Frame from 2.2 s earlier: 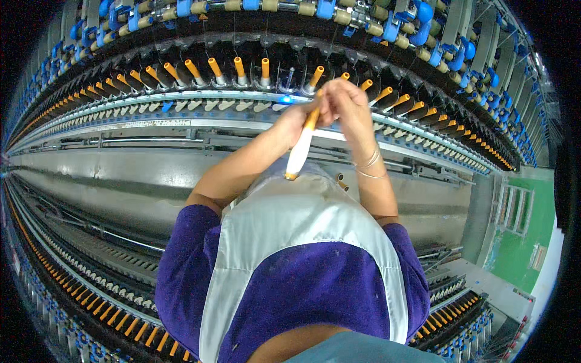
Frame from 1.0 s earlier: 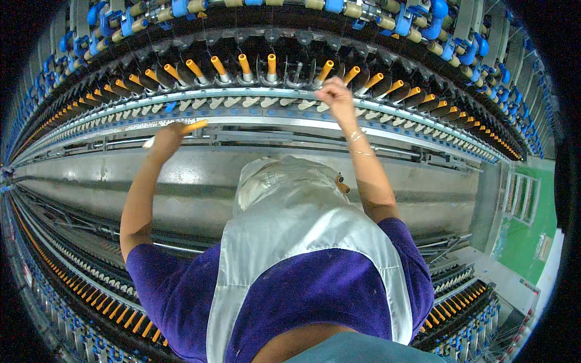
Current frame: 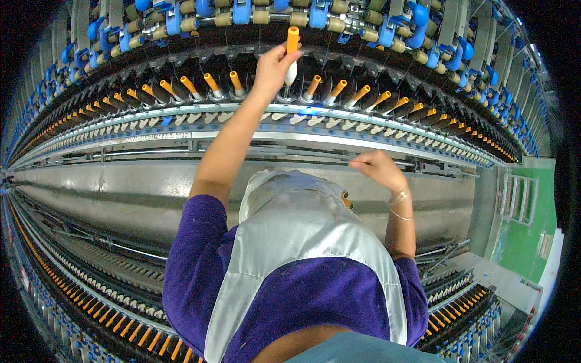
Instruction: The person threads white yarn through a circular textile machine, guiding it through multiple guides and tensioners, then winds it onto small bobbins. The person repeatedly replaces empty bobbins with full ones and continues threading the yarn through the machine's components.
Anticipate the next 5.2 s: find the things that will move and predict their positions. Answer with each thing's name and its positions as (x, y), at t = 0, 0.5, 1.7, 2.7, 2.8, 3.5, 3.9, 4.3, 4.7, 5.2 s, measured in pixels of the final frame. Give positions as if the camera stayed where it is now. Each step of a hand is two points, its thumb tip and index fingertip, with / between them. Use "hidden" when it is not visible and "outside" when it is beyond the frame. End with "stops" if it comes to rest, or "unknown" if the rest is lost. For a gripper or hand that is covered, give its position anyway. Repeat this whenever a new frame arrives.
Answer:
orange bobbin with white yarn: (291, 56) (291, 85) hidden hidden hidden hidden hidden hidden hidden hidden
orange bobbin with white yarn: hidden hidden hidden hidden (500, 154) (500, 154) (500, 154) (512, 157) (504, 175) (500, 182)
left hand: (300, 55)/(296, 40) (283, 122)/(280, 110) (317, 67)/(316, 59) (379, 167)/(376, 170) (403, 171)/(401, 174) (467, 156)/(467, 155) (498, 164)/(497, 159) (528, 161)/(527, 159) (519, 165)/(519, 165) (513, 174)/(512, 172)
right hand: (354, 165)/(351, 164) (452, 23)/(415, 0) outside (451, 256)/(448, 253) (434, 273)/(432, 270) (474, 254)/(471, 255) (486, 214)/(485, 214) (515, 172)/(516, 164) (515, 180)/(513, 181) (509, 187)/(507, 189)

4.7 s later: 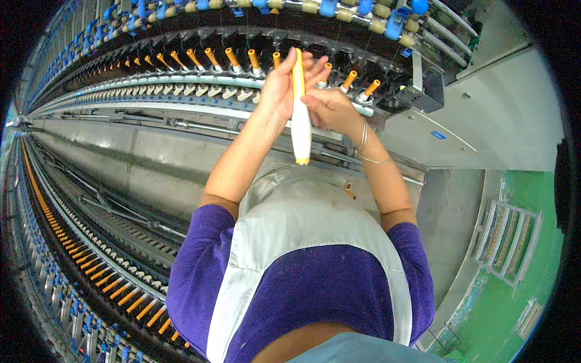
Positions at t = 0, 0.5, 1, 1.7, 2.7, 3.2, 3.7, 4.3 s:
orange bobbin with white yarn: (300, 107) (305, 133) (326, 146) (358, 103) (354, 98) (316, 92) (392, 133) (276, 122)
left hand: (291, 49)/(310, 55) (312, 93)/(321, 94) (336, 143)/(347, 129) (354, 123)/(352, 66) (347, 105)/(354, 91) (334, 115)/(340, 103) (395, 152)/(397, 143) (279, 128)/(280, 122)
right hand: (302, 105)/(305, 110) (303, 133)/(308, 143) (359, 120)/(358, 119) (396, 91)/(400, 93) (353, 135)/(349, 133) (351, 148)/(348, 144) (435, 208)/(441, 212) (355, 109)/(360, 115)

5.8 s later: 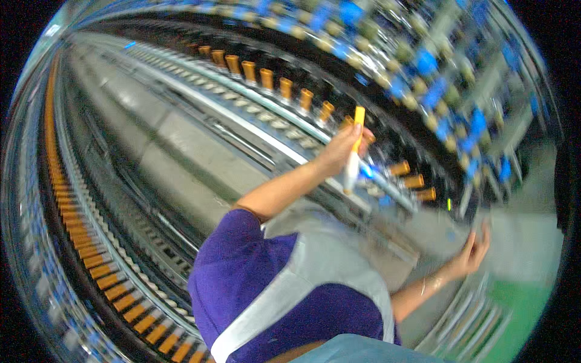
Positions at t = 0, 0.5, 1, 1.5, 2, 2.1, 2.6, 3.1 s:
orange bobbin with white yarn: (354, 150) (232, 134) (334, 136) (388, 147) (376, 157) (376, 157) (376, 157) hidden
left hand: (350, 120)/(362, 131) (230, 119)/(231, 121) (336, 140)/(340, 135) (402, 148)/(404, 126) (345, 177)/(347, 177) (342, 168)/(343, 173) (370, 182)/(372, 183) (413, 143)/(411, 140)
right hand: (471, 230)/(468, 231) (376, 176)/(377, 175) (433, 191)/(433, 191) (406, 249)/(403, 245) (532, 180)/(522, 162) (519, 148)/(510, 135) (409, 157)/(412, 160) (453, 95)/(455, 93)

